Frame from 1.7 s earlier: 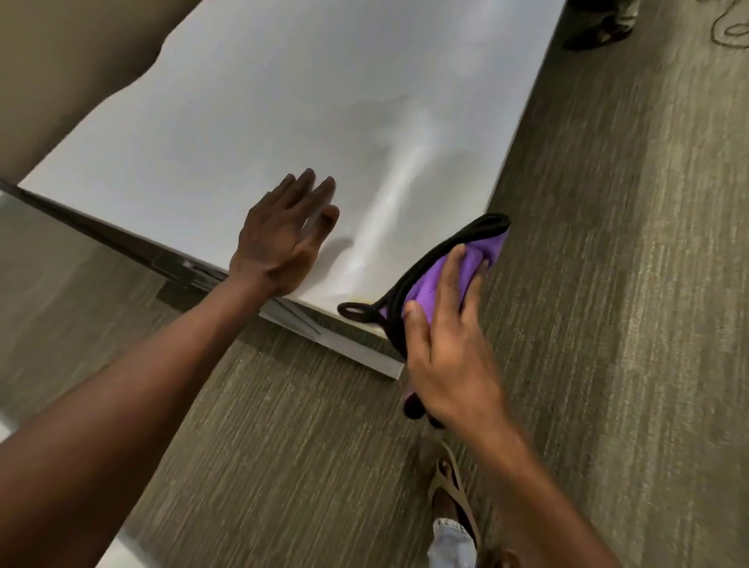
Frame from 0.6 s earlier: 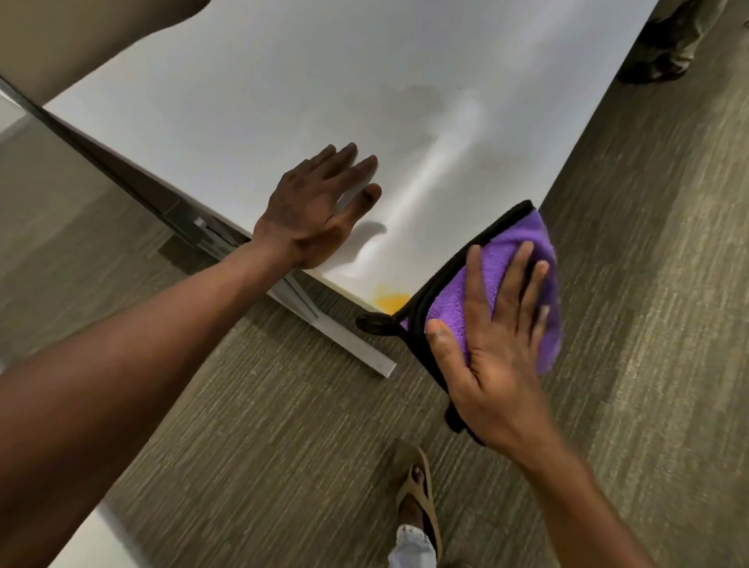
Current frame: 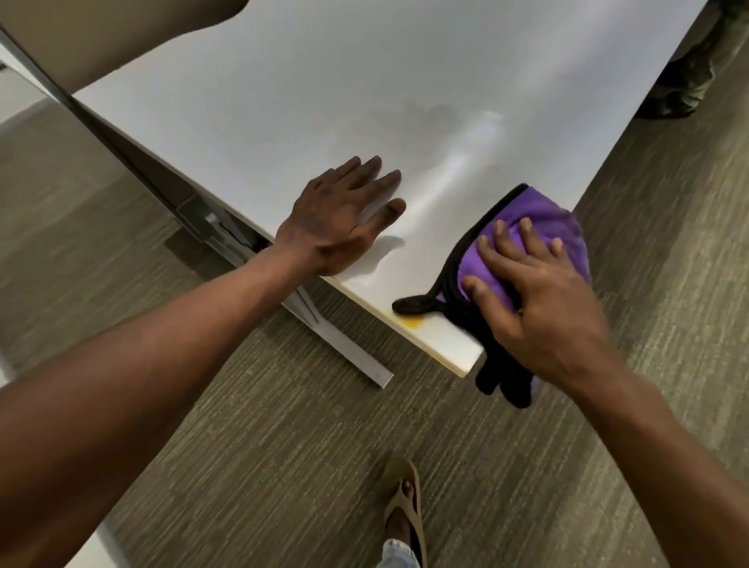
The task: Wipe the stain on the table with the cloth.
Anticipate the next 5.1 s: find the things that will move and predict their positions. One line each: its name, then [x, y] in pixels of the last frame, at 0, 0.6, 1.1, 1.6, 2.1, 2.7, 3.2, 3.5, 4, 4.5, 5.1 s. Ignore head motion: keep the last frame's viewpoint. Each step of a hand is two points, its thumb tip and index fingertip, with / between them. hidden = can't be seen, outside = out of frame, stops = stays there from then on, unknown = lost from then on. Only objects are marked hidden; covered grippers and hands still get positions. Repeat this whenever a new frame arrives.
purple cloth with black trim: [515, 275] [469, 268] [456, 275] [463, 297] [466, 307] [473, 298] [469, 309] [461, 297] [492, 303] [454, 354] [433, 388]
left hand: [396, 201]/[394, 169] [390, 192]/[395, 168] [393, 199]/[392, 169] [402, 207]/[397, 170] [404, 217]/[398, 174] [404, 212]/[399, 175] [389, 203]/[393, 179] [394, 208]/[393, 173] [394, 205]/[394, 174] [399, 206]/[395, 173] [401, 211]/[394, 174]
right hand: [468, 276]/[478, 230] [377, 276]/[374, 237] [361, 282]/[355, 253] [393, 327]/[365, 271] [403, 337]/[389, 302] [407, 334]/[412, 301] [431, 360]/[417, 320] [396, 327]/[399, 291] [487, 327]/[490, 285] [488, 295]/[490, 295] [485, 326]/[456, 349]

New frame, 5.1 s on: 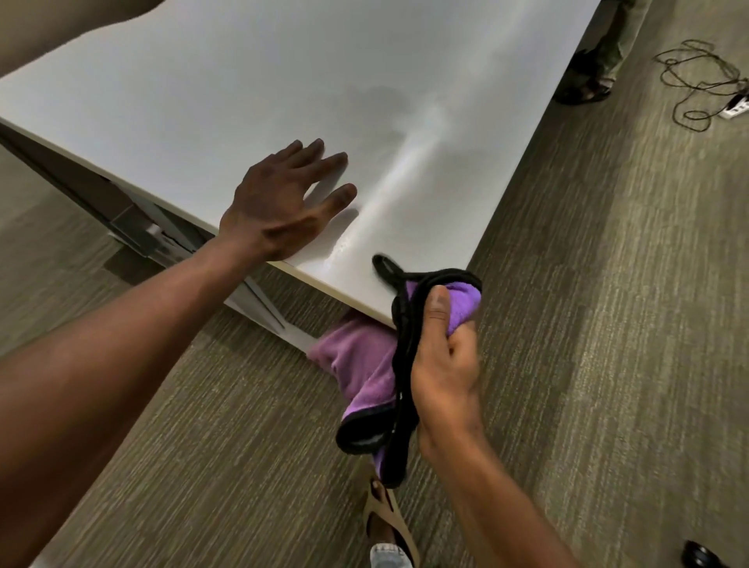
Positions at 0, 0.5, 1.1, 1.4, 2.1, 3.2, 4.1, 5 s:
purple cloth with black trim: [400, 357] [440, 312] [400, 272] [390, 272] [388, 267] [381, 259] [397, 331] [447, 289]
left hand: [351, 186]/[340, 154] [342, 174]/[342, 152] [322, 173]/[335, 156] [324, 167]/[335, 155] [322, 158]/[337, 153] [286, 140]/[314, 161] [333, 180]/[337, 168] [338, 175]/[340, 161]
right hand: [443, 288]/[419, 317] [374, 349]/[368, 285] [363, 313]/[331, 256] [327, 277]/[324, 235] [351, 293]/[326, 252] [308, 286]/[307, 231] [443, 292]/[428, 288] [438, 257]/[451, 246]

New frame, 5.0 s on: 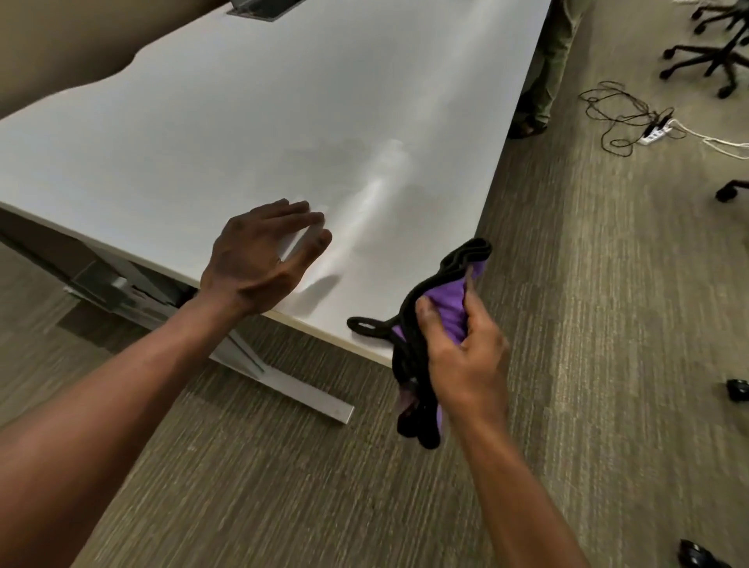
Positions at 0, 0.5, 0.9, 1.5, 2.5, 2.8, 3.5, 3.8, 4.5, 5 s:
purple cloth with black trim: [435, 328] [427, 344] [435, 320] [392, 293] [347, 231] [357, 253] [356, 212] [347, 166] [406, 162] [357, 216]
left hand: [322, 229]/[320, 213] [330, 250]/[324, 210] [334, 248]/[334, 197] [316, 226]/[308, 186] [243, 203]/[230, 186] [249, 202]/[233, 191] [250, 201]/[221, 182] [252, 199]/[222, 175] [269, 202]/[224, 166] [263, 191]/[216, 162]
right hand: [425, 300]/[434, 287] [427, 312]/[421, 297] [385, 360]/[397, 295] [333, 341]/[302, 287] [272, 256]/[271, 198] [292, 302]/[271, 238] [304, 253]/[277, 211] [287, 188]/[280, 153] [340, 175]/[340, 144] [312, 260]/[285, 223]

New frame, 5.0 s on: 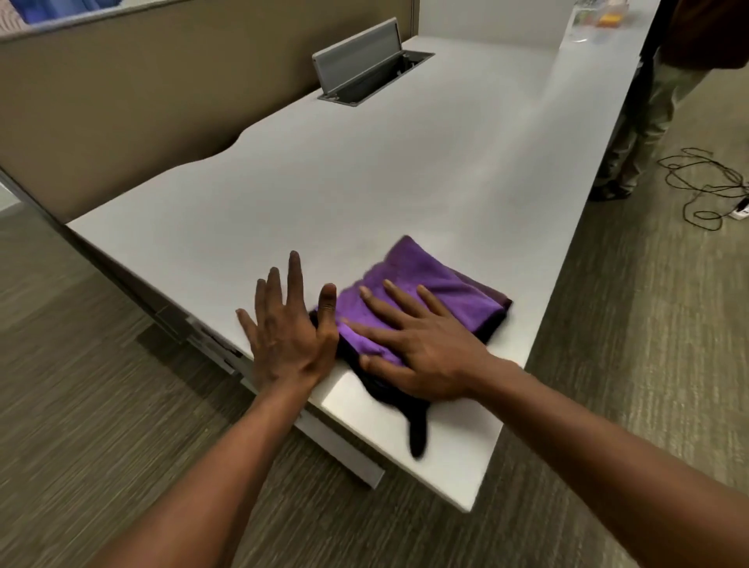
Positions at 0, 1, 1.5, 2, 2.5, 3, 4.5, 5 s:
purple cloth with black trim: [412, 319] [460, 360] [450, 428] [468, 431] [448, 428] [426, 426] [410, 255] [436, 280]
left hand: [329, 287]/[292, 253] [339, 282]/[297, 251] [330, 288]/[298, 265] [323, 287]/[301, 271] [317, 286]/[297, 273] [303, 283]/[301, 280] [339, 294]/[298, 256] [348, 290]/[308, 250]
right hand: [365, 358]/[344, 317] [415, 390]/[396, 334] [421, 501]/[404, 433] [447, 481]/[426, 446] [360, 449]/[362, 396] [372, 480]/[372, 391] [369, 269]/[374, 230] [386, 289]/[391, 242]

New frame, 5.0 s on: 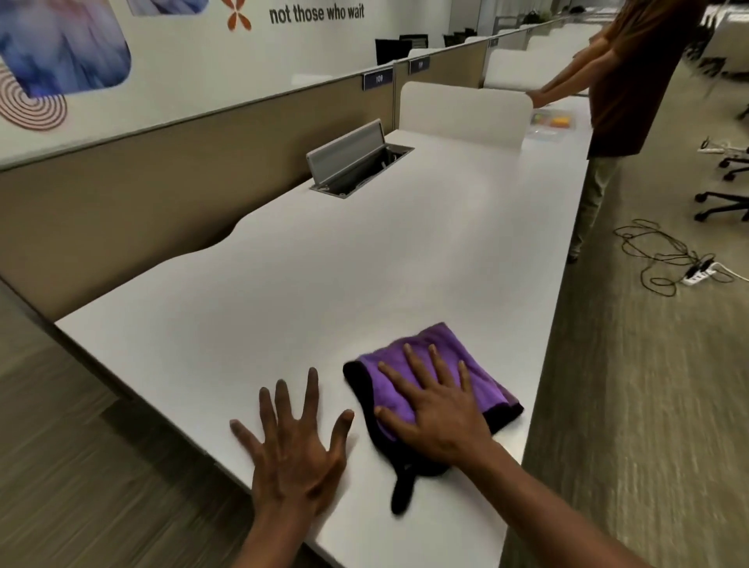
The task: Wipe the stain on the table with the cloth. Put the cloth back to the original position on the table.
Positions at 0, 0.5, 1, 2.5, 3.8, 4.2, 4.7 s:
purple cloth with black trim: [427, 396] [426, 427] [375, 357] [462, 382] [352, 396] [361, 423] [369, 408]
left hand: [345, 415]/[305, 368] [339, 409]/[291, 363] [345, 404]/[294, 358] [347, 414]/[291, 365] [335, 406]/[294, 367] [332, 408]/[293, 369] [312, 402]/[277, 388]
right hand: [380, 407]/[384, 356] [392, 452]/[383, 397] [323, 380]/[329, 334] [405, 393]/[417, 348] [325, 461]/[304, 403] [333, 499]/[308, 428] [343, 432]/[333, 385]

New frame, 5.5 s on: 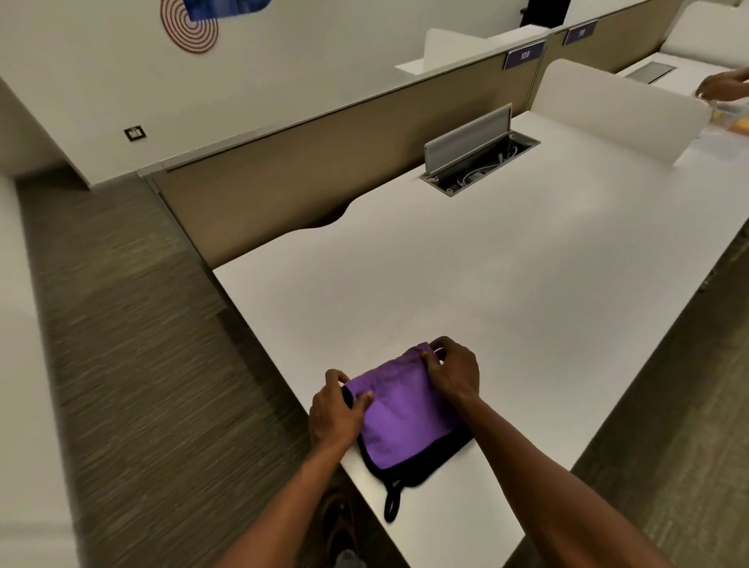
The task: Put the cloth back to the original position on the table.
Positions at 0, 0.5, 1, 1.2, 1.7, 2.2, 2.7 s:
purple cloth with black trim: [407, 412] [400, 411] [387, 403] [369, 379] [269, 282] [256, 272] [260, 269]
left hand: [373, 391]/[348, 383] [366, 396]/[349, 383] [352, 393]/[336, 364] [332, 372]/[313, 343] [236, 284]/[217, 270] [245, 278]/[226, 261] [270, 280]/[251, 270]
right hand: [423, 349]/[428, 350] [422, 362]/[436, 356] [413, 367]/[418, 358] [393, 342]/[396, 332] [307, 259]/[288, 259] [264, 273]/[274, 257] [290, 270]/[300, 251]

